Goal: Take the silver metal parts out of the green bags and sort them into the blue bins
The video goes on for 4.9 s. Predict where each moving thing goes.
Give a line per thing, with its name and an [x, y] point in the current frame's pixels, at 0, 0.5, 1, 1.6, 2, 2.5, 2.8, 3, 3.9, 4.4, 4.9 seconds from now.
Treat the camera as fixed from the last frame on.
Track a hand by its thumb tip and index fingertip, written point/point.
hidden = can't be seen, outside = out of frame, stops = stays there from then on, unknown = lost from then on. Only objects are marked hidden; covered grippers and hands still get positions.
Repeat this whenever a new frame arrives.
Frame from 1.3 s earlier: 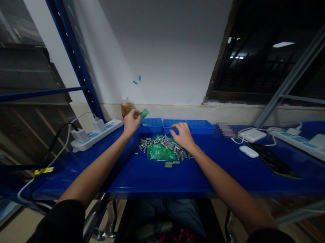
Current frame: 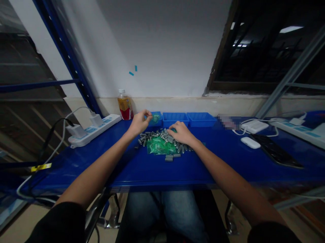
small green plastic bag: [155, 118] [166, 121] [166, 119] [164, 122] [169, 124] [164, 122] [165, 120] [163, 121] hidden hidden hidden
small green plastic bag: hidden hidden hidden hidden hidden hidden hidden hidden [162, 146] [164, 126] [163, 121]
left hand: [152, 118]/[152, 118] [165, 123]/[165, 127] [160, 122]/[163, 120] [161, 118]/[161, 121] [165, 129]/[166, 128] [159, 123]/[157, 126] [160, 124]/[158, 126] [160, 122]/[158, 125] [153, 116]/[149, 112] [163, 118]/[166, 129] [162, 124]/[162, 118]
right hand: [167, 130]/[168, 131] [170, 123]/[168, 123] [169, 118]/[163, 125] [172, 126]/[164, 120] [171, 118]/[169, 125] [168, 127]/[162, 124] [171, 127]/[162, 124] [170, 128]/[161, 124] [158, 153]/[157, 147] [170, 123]/[167, 125] [172, 117]/[168, 127]

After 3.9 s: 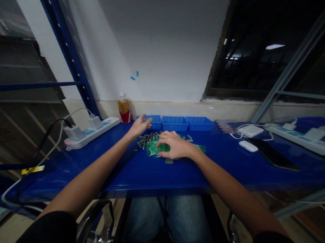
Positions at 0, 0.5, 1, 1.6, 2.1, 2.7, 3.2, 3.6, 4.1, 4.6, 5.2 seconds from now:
small green plastic bag: [162, 148] [165, 128] [164, 123] [169, 123] [168, 125] [166, 124] [169, 126] [166, 124] [168, 126] [164, 124] hidden
left hand: [153, 119]/[149, 115] [164, 120]/[166, 131] [163, 126]/[163, 120] [165, 126]/[165, 130] [164, 128]/[165, 125] [162, 121]/[164, 127] [162, 129]/[169, 126] [160, 122]/[163, 126] [163, 130]/[166, 129] [160, 122]/[160, 127] [156, 124]/[154, 120]
right hand: [159, 155]/[157, 149] [170, 125]/[167, 127] [172, 119]/[168, 129] [174, 124]/[175, 124] [171, 126]/[170, 127] [170, 127]/[167, 127] [171, 121]/[169, 129] [172, 126]/[170, 126] [172, 121]/[169, 127] [168, 130]/[163, 127] [159, 152]/[157, 143]

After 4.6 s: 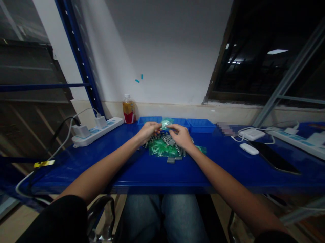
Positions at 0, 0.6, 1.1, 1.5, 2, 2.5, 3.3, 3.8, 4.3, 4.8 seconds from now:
small green plastic bag: hidden [161, 145] [160, 141] [169, 130] [169, 127] [170, 128] [172, 126] [171, 128] [172, 124] [170, 121]
left hand: [162, 124]/[162, 128] [158, 125]/[157, 121] [162, 127]/[162, 126] [166, 129]/[167, 132] [166, 131]/[164, 133] [169, 134]/[165, 135] [170, 128]/[171, 127] unknown
right hand: [169, 130]/[165, 127] [161, 152]/[159, 143] [161, 136]/[161, 139] [173, 124]/[173, 126] [169, 128]/[170, 130] [170, 128]/[170, 131] [174, 123]/[170, 127] [174, 125]/[174, 122] [176, 123]/[176, 122] [175, 122]/[171, 125]

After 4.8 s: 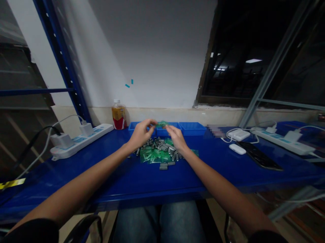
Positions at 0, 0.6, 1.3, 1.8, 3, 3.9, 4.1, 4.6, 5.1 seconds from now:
small green plastic bag: [161, 126] [153, 129] hidden hidden hidden hidden hidden hidden hidden
small green plastic bag: hidden hidden [150, 154] [149, 142] [155, 132] hidden hidden hidden hidden
left hand: [155, 128]/[157, 127] [150, 128]/[148, 132] [154, 138]/[157, 138] [150, 128]/[150, 135] [153, 131]/[151, 136] [142, 148]/[143, 146] [138, 147]/[142, 147] [157, 134]/[153, 140] [157, 136]/[156, 138]
right hand: [166, 127]/[162, 130] [161, 136]/[155, 129] [157, 153]/[155, 146] [155, 137]/[152, 141] [163, 134]/[157, 134] [169, 137]/[165, 136] [167, 139]/[163, 138] [158, 139]/[156, 137] [160, 137]/[159, 139]

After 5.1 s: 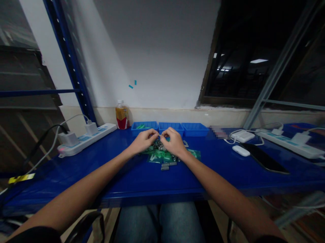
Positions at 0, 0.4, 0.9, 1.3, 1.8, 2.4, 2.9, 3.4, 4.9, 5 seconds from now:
small silver metal part: [160, 136] [159, 134] [167, 131] hidden hidden hidden hidden hidden hidden hidden
left hand: [160, 135]/[159, 138] [158, 135]/[158, 136] [154, 138]/[153, 141] [145, 145]/[147, 144] [150, 143]/[149, 143] [156, 137]/[157, 136] [157, 139]/[157, 137] [156, 134]/[153, 141] [143, 144]/[145, 145] [144, 142]/[147, 141]
right hand: [162, 136]/[161, 138] [160, 135]/[160, 136] [169, 132]/[169, 133] [193, 128]/[194, 129] [173, 130]/[173, 130] [159, 136]/[161, 139] [158, 136]/[158, 140] [159, 138]/[157, 136] [167, 134]/[168, 134] [163, 136]/[163, 135]

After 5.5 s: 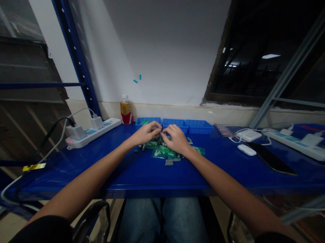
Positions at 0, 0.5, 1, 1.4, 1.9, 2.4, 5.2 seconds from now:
left hand: [161, 131]/[161, 130] [161, 133]/[162, 131] [161, 131]/[162, 131] [162, 132]/[162, 131] [160, 133]/[158, 136] [152, 141]/[152, 139] unknown
right hand: [162, 135]/[162, 135] [164, 132]/[163, 134] [164, 132]/[163, 133] [164, 131]/[164, 134] [168, 129]/[168, 130] [197, 124]/[197, 125] [166, 131]/[168, 138]

